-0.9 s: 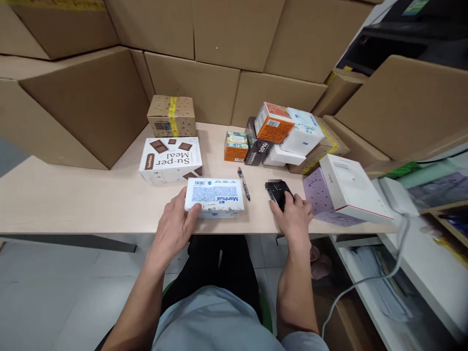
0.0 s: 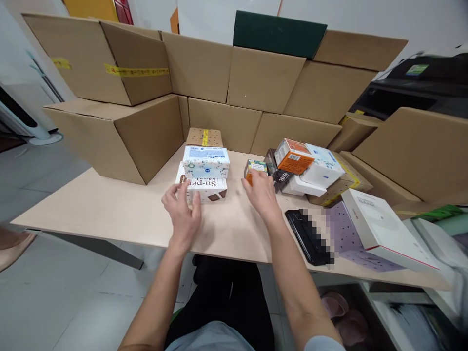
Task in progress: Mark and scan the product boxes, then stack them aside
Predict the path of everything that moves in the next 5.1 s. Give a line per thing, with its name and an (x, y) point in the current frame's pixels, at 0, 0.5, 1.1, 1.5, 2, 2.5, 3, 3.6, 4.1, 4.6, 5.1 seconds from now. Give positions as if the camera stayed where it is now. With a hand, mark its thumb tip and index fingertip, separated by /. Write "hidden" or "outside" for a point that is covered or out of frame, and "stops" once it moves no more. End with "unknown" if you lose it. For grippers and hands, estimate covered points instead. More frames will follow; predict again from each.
small orange and teal box: (255, 172) (252, 171) (252, 218) (241, 222) (239, 221) (242, 223) (240, 221) (240, 220) (247, 210) (245, 210) (249, 221)
black pen: (266, 205) (266, 205) (266, 205) (266, 205) (266, 205) (265, 209) (288, 209) (277, 224) (285, 231) (275, 231) (288, 249)
left hand: (198, 192)/(193, 181) (211, 200)/(210, 198) (230, 216)/(235, 205) (225, 209)/(224, 203) (227, 208)/(229, 203) (230, 209)/(232, 207) (240, 208)/(236, 198) (219, 217)/(226, 213) (232, 228)/(234, 211) (235, 217)/(231, 201) (241, 236)/(236, 214)
right hand: (243, 180)/(247, 173) (242, 174)/(247, 168) (272, 217)/(264, 210) (259, 231)/(254, 223) (256, 232)/(250, 227) (267, 215)/(268, 216) (273, 210)/(276, 207) (263, 219)/(257, 217) (272, 221)/(265, 214) (259, 214)/(256, 208) (271, 226)/(265, 224)

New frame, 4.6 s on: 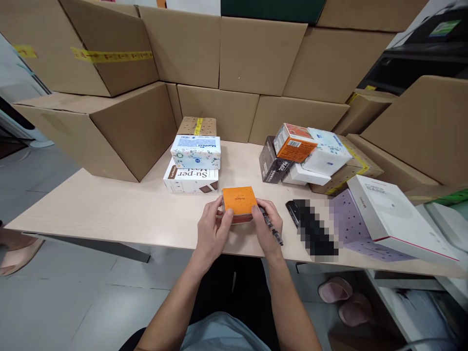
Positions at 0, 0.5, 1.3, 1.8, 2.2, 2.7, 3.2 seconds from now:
small orange and teal box: (239, 204) (243, 215) (238, 211) (236, 209) (236, 209) (236, 209) (240, 213)
black pen: (271, 225) (286, 245) (268, 208) (270, 207) (264, 207) (265, 207) (277, 197)
left hand: (229, 212)/(225, 195) (236, 231)/(230, 208) (245, 231)/(248, 225) (245, 232)/(248, 225) (245, 232)/(248, 226) (245, 231)/(248, 225) (241, 230)/(247, 224)
right hand: (255, 207)/(252, 200) (269, 219)/(263, 217) (252, 198)/(249, 201) (245, 202)/(244, 210) (243, 203)/(242, 211) (242, 202)/(242, 212) (267, 199)/(270, 206)

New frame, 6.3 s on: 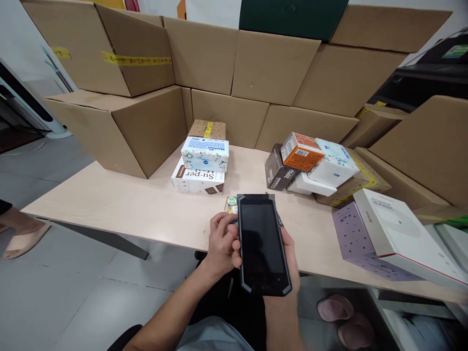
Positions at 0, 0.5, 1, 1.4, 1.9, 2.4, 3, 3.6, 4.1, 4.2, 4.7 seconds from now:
black handheld scanner: (263, 244) (322, 233) (301, 226) (304, 227) (306, 227) (313, 233) stops
small orange and teal box: hidden (243, 216) (233, 210) (233, 202) (209, 128) stops
small orange and teal box: (302, 152) (302, 152) (302, 152) (302, 152) (302, 152) (306, 149) (290, 158) (243, 213) (247, 207) (244, 207) (243, 212)
right hand: (278, 226)/(245, 219) (312, 231)/(326, 224) (296, 228)/(306, 217) (303, 228)/(313, 221) (306, 229)/(314, 221) (296, 235)/(293, 231) (295, 234)/(293, 231) (269, 229)/(264, 222) (255, 225)/(252, 214) (256, 225)/(251, 217) (267, 222)/(267, 209)

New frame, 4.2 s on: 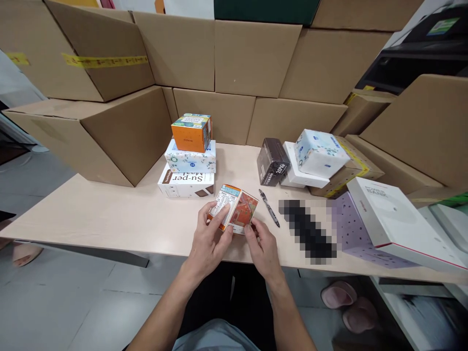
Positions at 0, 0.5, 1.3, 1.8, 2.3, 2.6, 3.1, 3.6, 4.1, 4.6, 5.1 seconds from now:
small orange and teal box: (235, 209) (234, 215) (235, 218) (238, 222) (238, 218) (239, 217) (239, 217) (233, 216) (233, 216) (238, 216) (238, 216)
black pen: (269, 208) (269, 208) (269, 208) (269, 208) (267, 205) (267, 204) (286, 205) (261, 206) (259, 206) (296, 201) (264, 206)
left hand: (228, 228)/(229, 206) (219, 226)/(210, 203) (212, 219)/(212, 203) (214, 228)/(216, 216) (232, 242)/(234, 224) (235, 240)/(239, 224) (238, 240)/(237, 223) (238, 239)/(237, 224) stops
right hand: (248, 226)/(244, 219) (260, 222)/(259, 209) (255, 224)/(252, 220) (263, 222)/(261, 216) (268, 211)/(271, 212) (270, 211)/(272, 216) (268, 201)/(264, 196) (239, 207)/(239, 212) (238, 207)/(238, 212) (274, 199)/(272, 202) (268, 215)/(276, 217)

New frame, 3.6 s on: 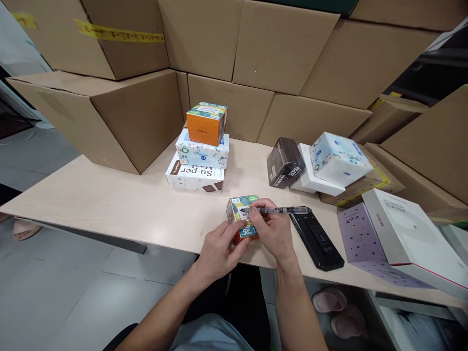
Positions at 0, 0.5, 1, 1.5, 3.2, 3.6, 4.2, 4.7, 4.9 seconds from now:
black handheld scanner: (317, 238) (317, 238) (317, 238) (317, 238) (248, 255) (270, 249) (308, 226) (313, 223) (315, 227)
small orange and teal box: (244, 215) (243, 216) (249, 216) (249, 217) hidden (238, 211) (246, 191) (247, 154) (245, 152)
black pen: (276, 210) (274, 209) (315, 207) (273, 208) (274, 212) stops
right hand: (252, 208)/(250, 213) (250, 207)/(249, 213) (289, 203)/(285, 205) (277, 218)/(284, 220) (264, 234)/(233, 238) (287, 234)/(256, 229) (301, 231)/(318, 221) (301, 227)/(313, 221) (311, 238)/(313, 231)

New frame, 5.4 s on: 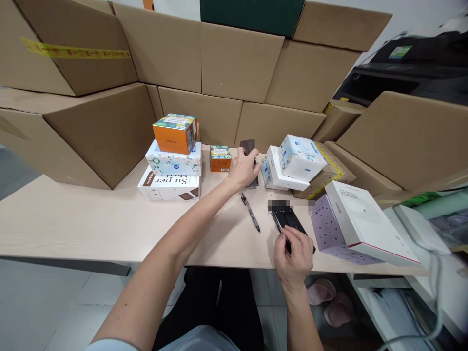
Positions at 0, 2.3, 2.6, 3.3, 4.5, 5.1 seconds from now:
dark brown box: (249, 161) (222, 209) (223, 213) (218, 225) stops
right hand: (283, 236)/(281, 231) (240, 230)/(253, 208) (243, 228)/(253, 208) (248, 214)/(252, 216) (236, 202)/(237, 204) (235, 203)/(235, 206)

